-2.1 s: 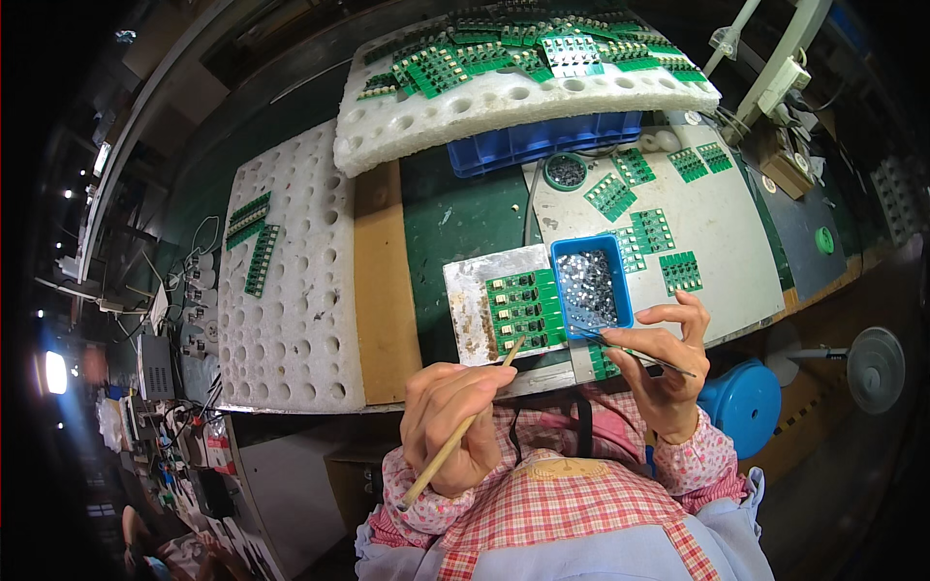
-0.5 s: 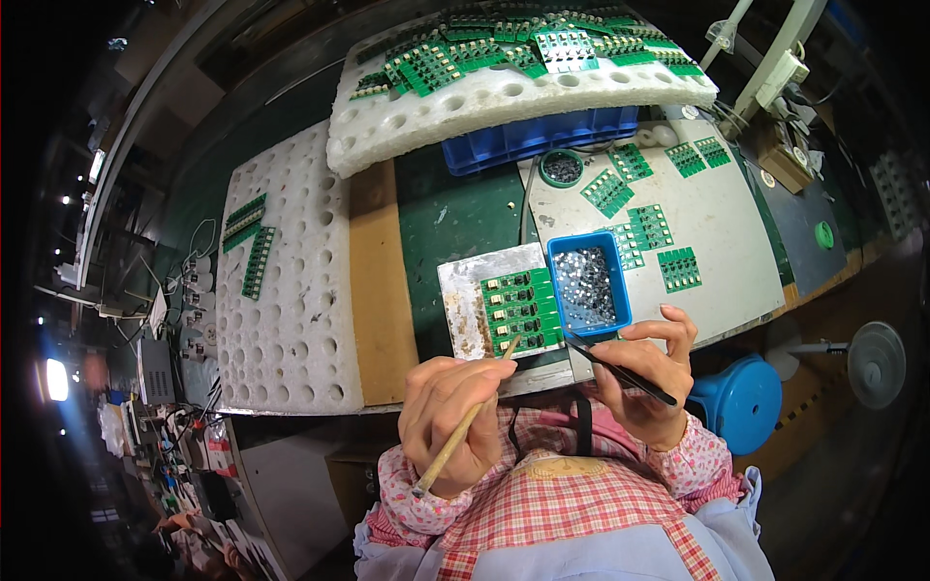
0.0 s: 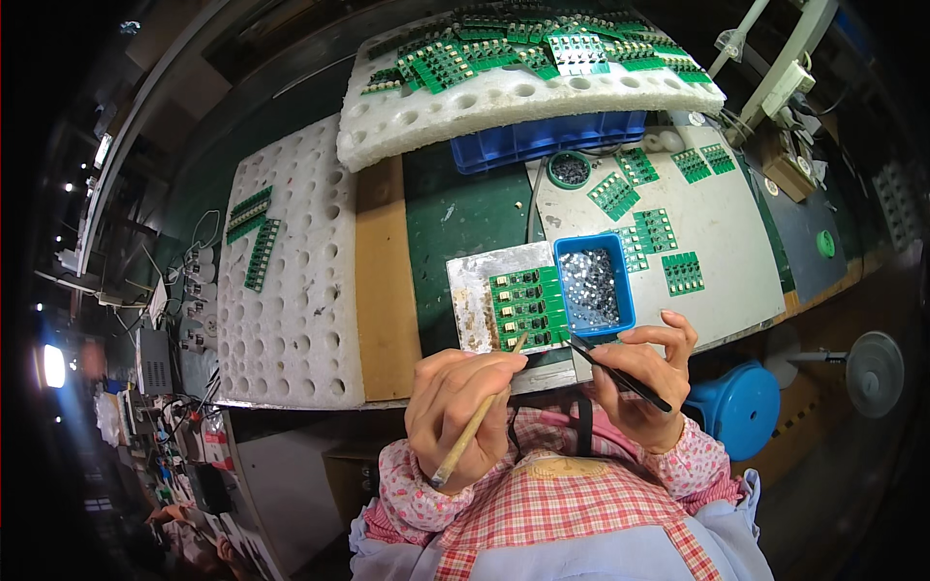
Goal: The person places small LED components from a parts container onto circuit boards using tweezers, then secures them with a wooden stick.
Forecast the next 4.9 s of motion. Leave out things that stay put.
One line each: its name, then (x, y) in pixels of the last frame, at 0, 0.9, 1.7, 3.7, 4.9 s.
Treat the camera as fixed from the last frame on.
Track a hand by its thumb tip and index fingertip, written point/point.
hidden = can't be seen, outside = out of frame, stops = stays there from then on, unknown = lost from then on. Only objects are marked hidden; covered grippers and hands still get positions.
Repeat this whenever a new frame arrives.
black tweezers: (618, 375) (595, 387) (592, 396) hidden (668, 352)
right hand: (598, 370)/(598, 358) (575, 384)/(574, 366) (570, 391)/(568, 376) unknown

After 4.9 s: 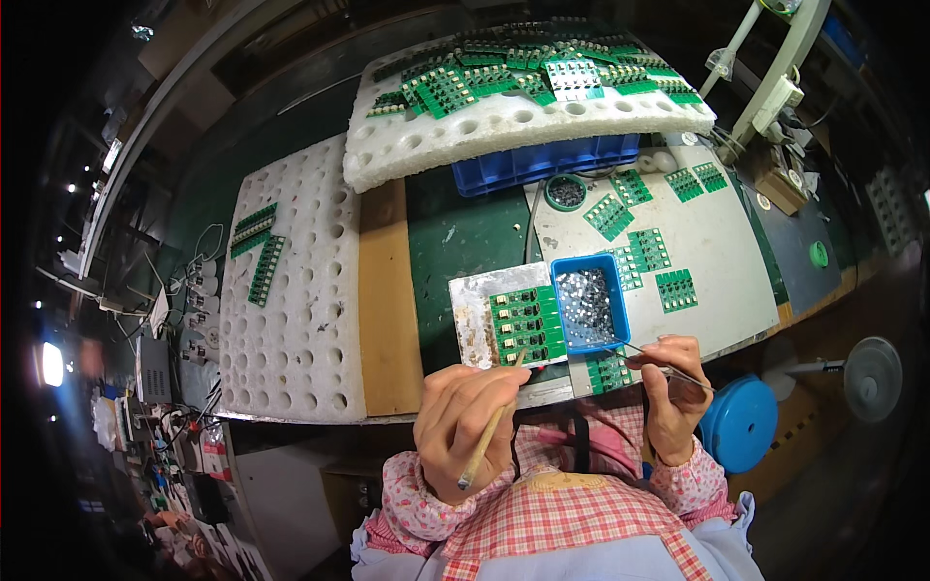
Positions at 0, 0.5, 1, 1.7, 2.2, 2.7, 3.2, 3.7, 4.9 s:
wooden stick: (494, 421) (456, 481) (369, 475) (353, 447) (354, 442) (357, 443) (361, 442) (361, 442) (378, 405)
black tweezers: (661, 365) (651, 334) (651, 338) (636, 338) (597, 333) (600, 337) (605, 341) (601, 343) (733, 283)
green circuit board panel: (527, 325) (527, 325) (527, 325) (527, 325) (527, 325) (528, 326) (537, 323) (540, 324) (719, 242)
left hand: (507, 395)/(511, 381) (457, 468)/(463, 460) (369, 478)/(363, 454) (355, 450)/(350, 427) (351, 441)/(347, 426) (356, 443)/(350, 428) (360, 440)/(356, 426) (359, 441)/(355, 427) (364, 417)/(363, 388)
right hand: (634, 374)/(643, 353) (674, 351)/(658, 326) (660, 343)/(646, 326) (643, 353)/(629, 341) (610, 344)/(601, 338) (606, 348)/(600, 346) (612, 356)/(607, 353) (611, 354)/(604, 350) (735, 288)/(727, 288)

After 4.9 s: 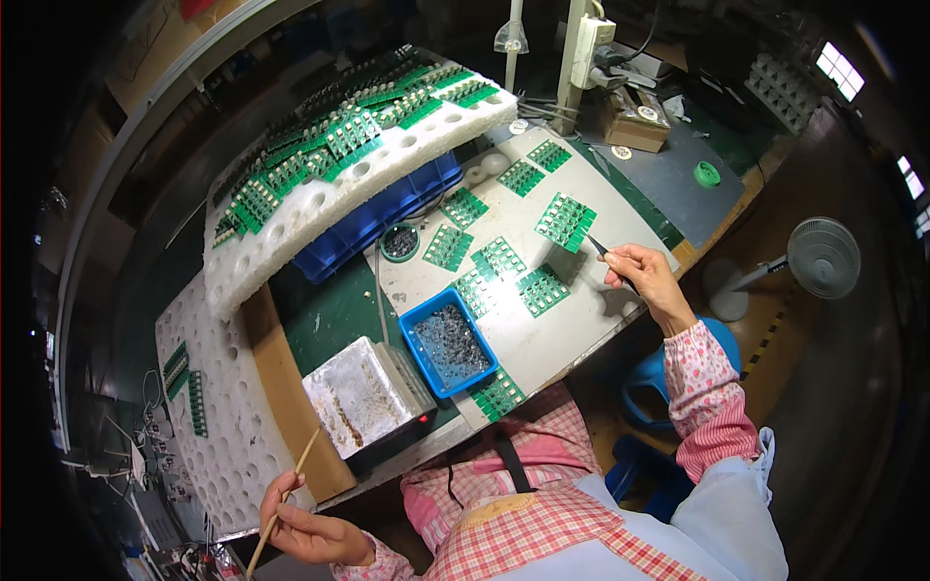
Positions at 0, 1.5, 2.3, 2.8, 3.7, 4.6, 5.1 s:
wooden stick: (285, 498) (315, 535) (553, 460) (563, 424) (556, 401) (551, 405) (543, 426)
black tweezers: (604, 253) (607, 204) (584, 240) (566, 259) (590, 322) (610, 355) (614, 368)
green circuit board panel: (565, 222) (578, 178) stops
green circuit board panel: (542, 289) (542, 289) (542, 289) (544, 298) (552, 351) (557, 357) (569, 376)
left hand: (277, 511)/(269, 488) (306, 567)/(291, 550) (566, 451)/(573, 452) (575, 409)/(584, 408) (563, 387)/(568, 381) (562, 389)/(566, 385) (561, 413)/(565, 410)
right hand: (607, 257)/(600, 260) (603, 200)/(600, 207) (591, 246)/(588, 236) (576, 260)/(569, 252) (610, 319)/(598, 316) (618, 360)/(610, 359) (620, 372)/(612, 372)

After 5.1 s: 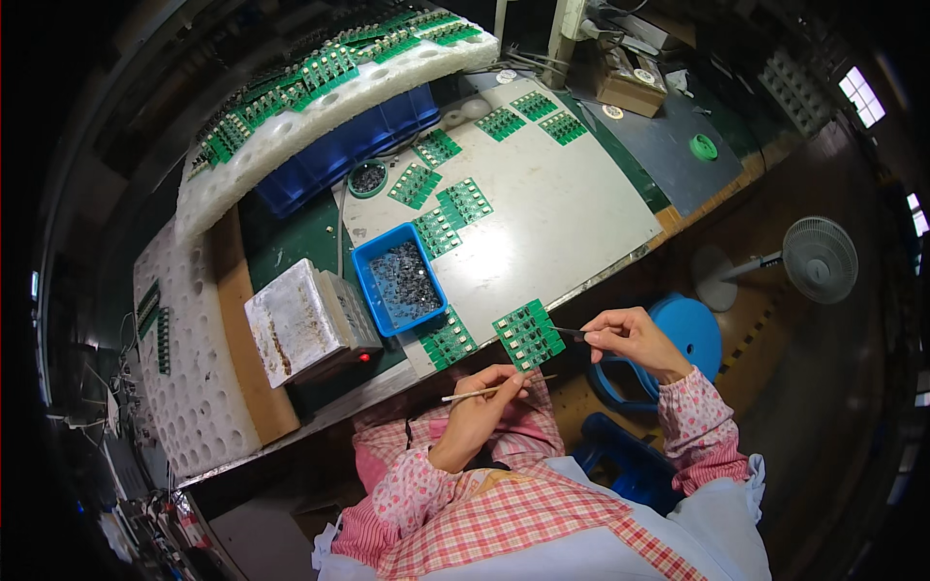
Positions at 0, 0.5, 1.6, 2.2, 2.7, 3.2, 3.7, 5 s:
wooden stick: (498, 388) (469, 403) (332, 446) (330, 446) (242, 447) (210, 441) (182, 406) (240, 322)
black tweezers: (581, 333) (571, 335) (396, 310) (390, 310) (432, 302) (414, 353) (419, 352) (512, 279)
green circuit board panel: (529, 334) (505, 341) (315, 325) (308, 325) stops
left hand: (519, 376)/(525, 373) (497, 401)/(505, 386) (341, 453)/(345, 430) (339, 453)/(344, 431) (235, 455)/(236, 421) (193, 449)/(190, 426) (177, 411)/(182, 388) (253, 320)/(254, 309)
right hand: (587, 338)/(580, 337) (575, 345)/(568, 346) (404, 319)/(406, 323) (398, 318)/(404, 320) (444, 318)/(443, 319) (418, 361)/(407, 348) (427, 364)/(418, 351) (519, 296)/(511, 275)

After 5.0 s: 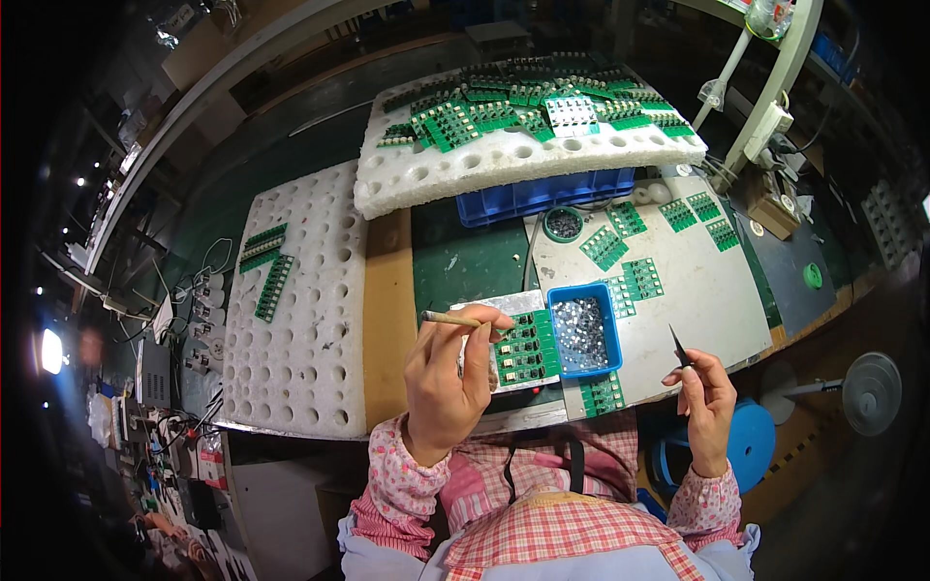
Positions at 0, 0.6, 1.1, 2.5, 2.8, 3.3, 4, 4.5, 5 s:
wooden stick: (468, 322) (468, 315) (437, 319) (452, 368) (448, 376) stops
black tweezers: (683, 356) (695, 349) (663, 341) (588, 339) (599, 336) (598, 333) (597, 334) (580, 343) (569, 341)
left hand: (485, 326)/(491, 316) (476, 318)/(489, 312) (452, 327)/(468, 322) (470, 353)/(478, 342) (471, 356)/(476, 342) (476, 352)/(479, 339) (477, 354)/(479, 341) (479, 354)/(478, 340) (470, 358)/(478, 344)
right hand: (687, 371)/(681, 352) (714, 373)/(695, 333) (658, 341)/(634, 323) (566, 343)/(562, 318) (570, 344)/(570, 317) (573, 342)/(574, 318) (573, 342)/(572, 317) (555, 348)/(552, 324) (547, 346)/(545, 325)

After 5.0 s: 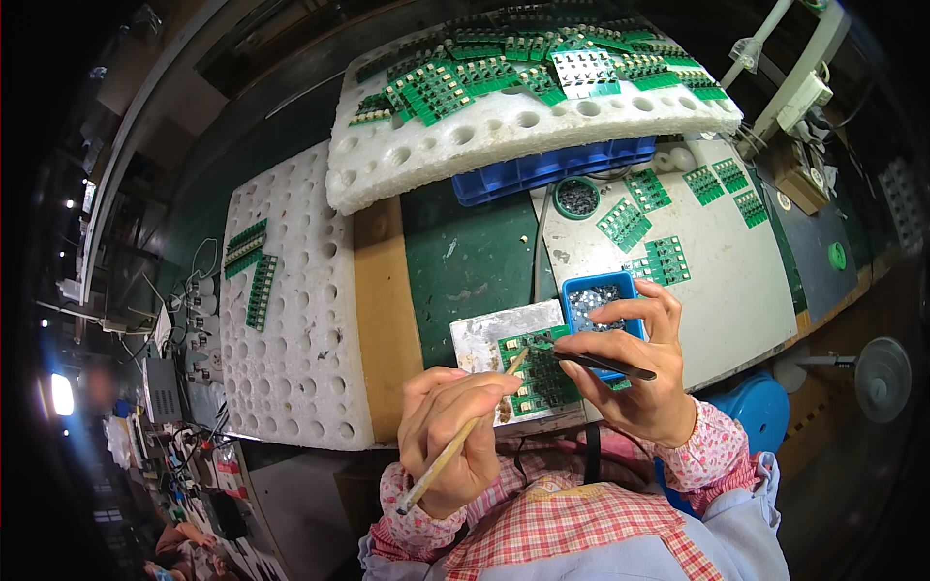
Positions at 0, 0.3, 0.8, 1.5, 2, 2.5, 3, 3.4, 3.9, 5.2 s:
wooden stick: (465, 430) (464, 431) (465, 432) (464, 431) (461, 429) (461, 430) (468, 425) (467, 420) (476, 400) (482, 401)
black tweezers: (596, 362) (594, 361) (597, 359) (612, 366) (594, 375) (619, 365) (619, 364) (618, 360) (618, 354) (622, 353)
left hand: (482, 405)/(489, 390) (485, 406)/(489, 390) (491, 400)/(490, 390) (491, 398)/(492, 388) (486, 398)/(484, 388) (487, 398)/(485, 388) (492, 396)/(494, 383) (495, 394)/(499, 379) (500, 384)/(503, 370) (507, 382)/(507, 371)
right hand: (569, 364)/(568, 346) (567, 364)/(564, 349) (570, 363)/(568, 346) (582, 367)/(585, 347) (564, 372)/(560, 354) (587, 364)/(591, 346) (594, 366)/(598, 350) (596, 364)/(600, 352) (597, 355)/(599, 342) (600, 354)/(600, 344)

